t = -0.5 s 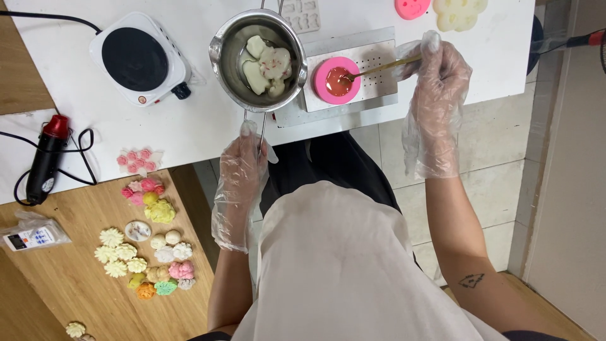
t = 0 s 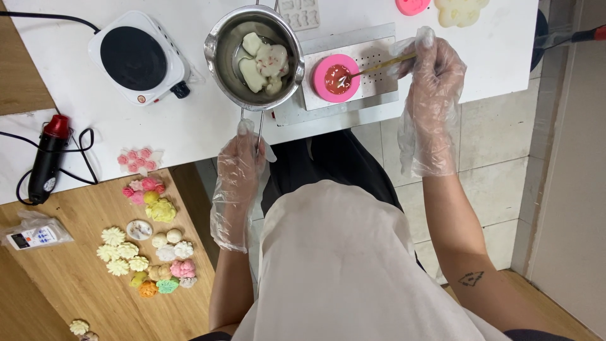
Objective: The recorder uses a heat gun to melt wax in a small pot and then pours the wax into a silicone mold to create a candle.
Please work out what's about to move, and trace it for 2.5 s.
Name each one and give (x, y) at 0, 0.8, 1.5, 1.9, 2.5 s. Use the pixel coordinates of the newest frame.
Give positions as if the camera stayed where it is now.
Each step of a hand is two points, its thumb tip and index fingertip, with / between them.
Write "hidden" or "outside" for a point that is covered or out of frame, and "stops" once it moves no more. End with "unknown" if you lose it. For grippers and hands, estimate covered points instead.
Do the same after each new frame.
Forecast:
right hand: (426, 36)/(408, 59) (433, 31)/(409, 53) (422, 36)/(400, 54) stops

